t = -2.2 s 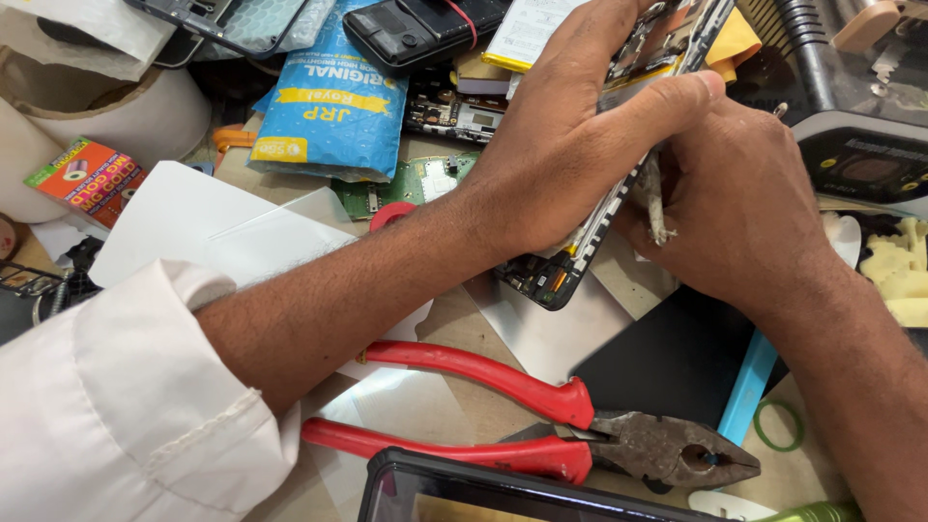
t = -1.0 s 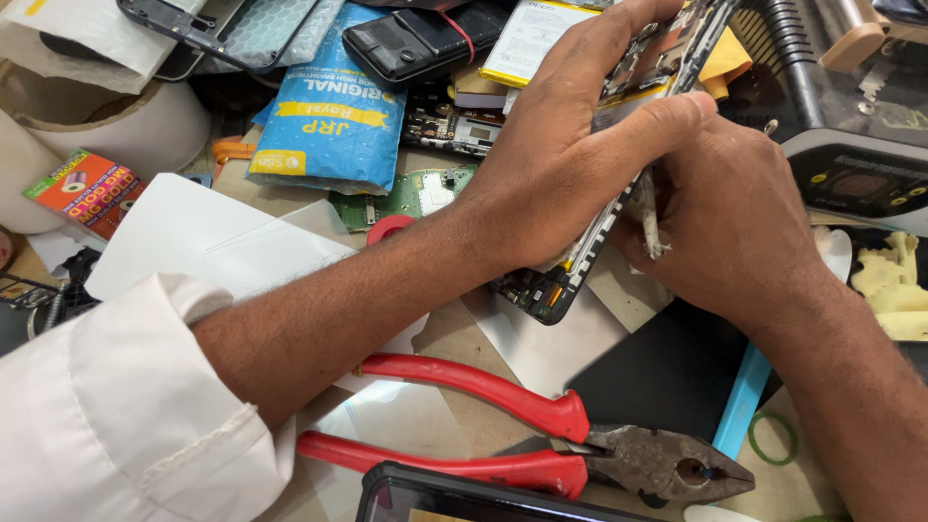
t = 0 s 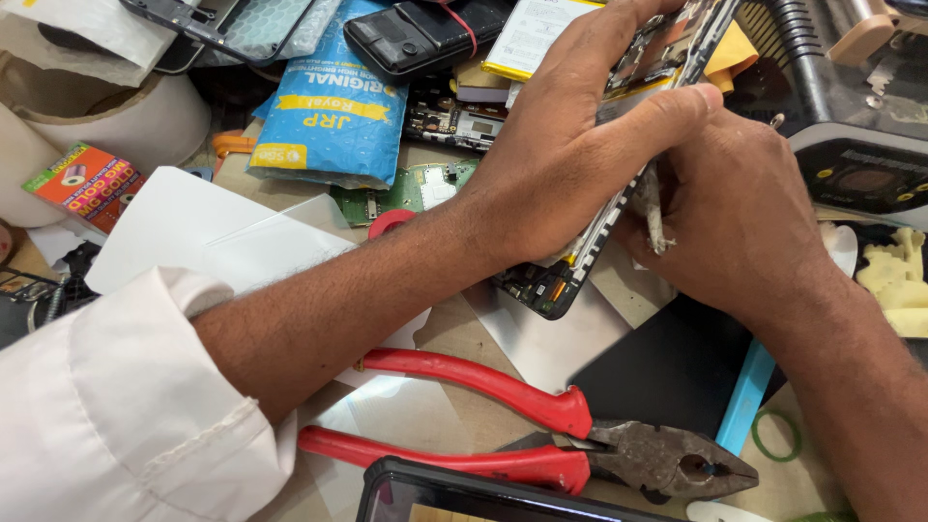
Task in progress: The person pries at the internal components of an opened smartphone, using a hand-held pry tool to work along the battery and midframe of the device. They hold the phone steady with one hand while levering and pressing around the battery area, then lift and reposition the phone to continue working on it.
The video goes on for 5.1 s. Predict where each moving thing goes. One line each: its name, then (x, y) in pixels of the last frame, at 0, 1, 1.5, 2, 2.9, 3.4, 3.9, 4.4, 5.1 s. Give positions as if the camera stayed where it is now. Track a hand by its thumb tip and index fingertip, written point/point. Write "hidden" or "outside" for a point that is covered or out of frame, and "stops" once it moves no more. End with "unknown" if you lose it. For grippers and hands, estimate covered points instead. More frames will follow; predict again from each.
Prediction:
left hand: (684, 109)/(673, 0) (691, 107)/outside (697, 101)/(685, 15) (698, 104)/(684, 27) (695, 103)/(682, 32) (693, 109)/outside (690, 110)/(674, 6) stops

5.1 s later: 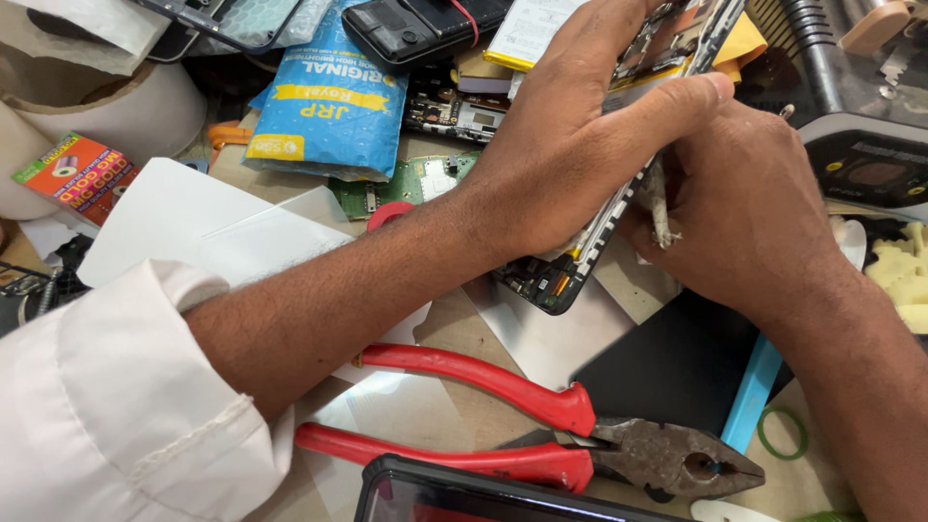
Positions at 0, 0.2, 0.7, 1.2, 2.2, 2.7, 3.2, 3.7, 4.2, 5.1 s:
left hand: (698, 101)/outside (699, 99)/(691, 5) (694, 102)/(690, 10) (703, 97)/(694, 3) (701, 96)/(688, 33) (702, 94)/(689, 32) (694, 104)/outside (697, 115)/outside stops
right hand: (632, 210)/(660, 174) (618, 212)/(652, 166) (627, 213)/(653, 171) (631, 211)/(658, 174) (620, 210)/(649, 161) (622, 209)/(650, 161) (634, 210)/(660, 183) (637, 217)/(663, 191) stops

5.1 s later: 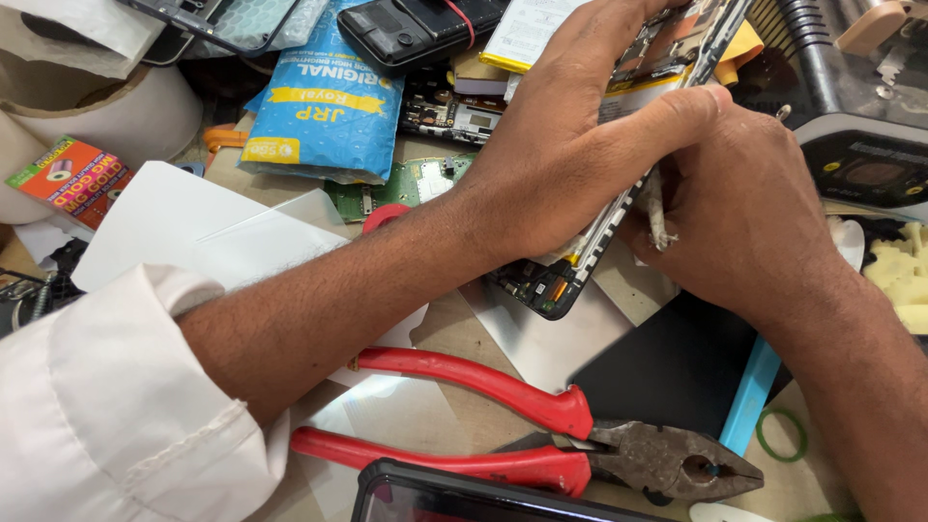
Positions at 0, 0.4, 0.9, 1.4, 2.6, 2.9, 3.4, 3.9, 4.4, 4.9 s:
left hand: (697, 112)/outside (698, 113)/outside (695, 110)/(683, 0) (695, 106)/(686, 8) (690, 112)/(686, 21) (700, 109)/(688, 19) (695, 111)/(685, 35) stops

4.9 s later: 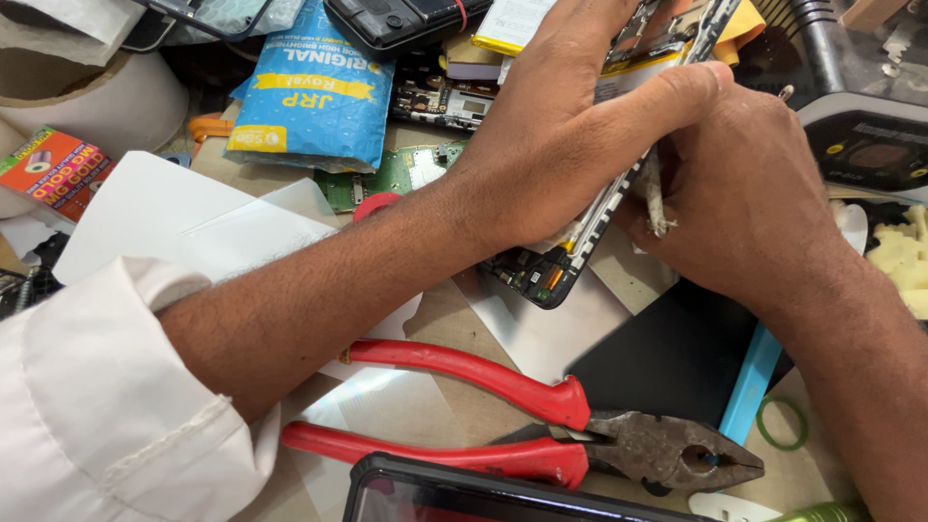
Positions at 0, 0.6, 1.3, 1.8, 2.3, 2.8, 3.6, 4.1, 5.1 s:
opened smartphone with exposed battery: (619, 132) (620, 132) (620, 132) (620, 134) (616, 143) (586, 156) (589, 191) (570, 190) (595, 182)
tape-wrapped pry tool: (652, 186) (653, 186) (653, 185) (653, 187) (646, 194) (645, 191) (725, 185) (718, 163) (774, 135)
left hand: (701, 87)/(685, 16) (698, 88)/(685, 20) (701, 92)/(685, 21) (699, 92)/(685, 20) (693, 98)/outside (642, 63)/outside (699, 93)/(617, 6) (609, 85)/(614, 27) (619, 61)/outside
right hand: (631, 196)/(658, 173) (632, 191)/(656, 171) (630, 197)/(655, 171) (634, 193)/(655, 170) (624, 211)/(651, 158) (596, 192)/(616, 96) (698, 132)/(665, 117) (661, 111)/(612, 91) (668, 99)/(626, 86)

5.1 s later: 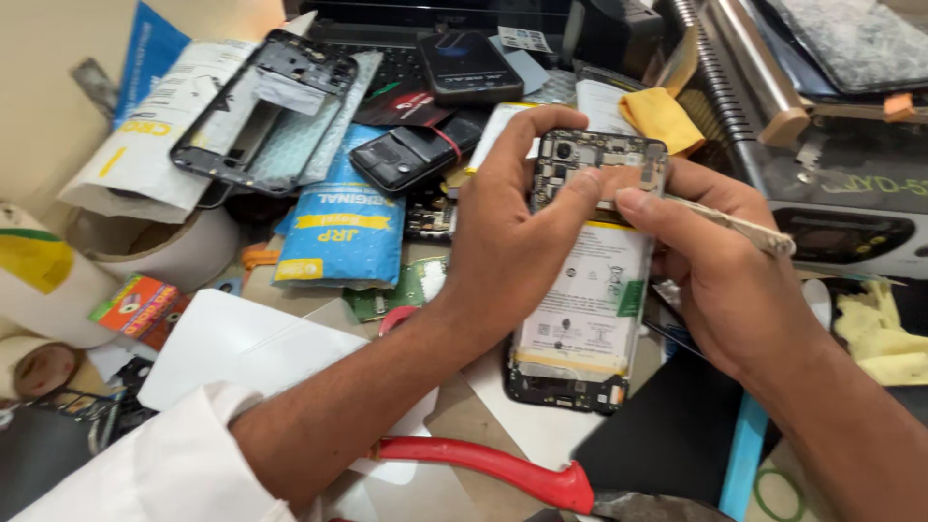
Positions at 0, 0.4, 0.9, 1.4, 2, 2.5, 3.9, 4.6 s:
right hand: (637, 200)/(601, 189) (627, 207)/(609, 195) (627, 203)/(606, 190) (620, 200)/(597, 185) stops

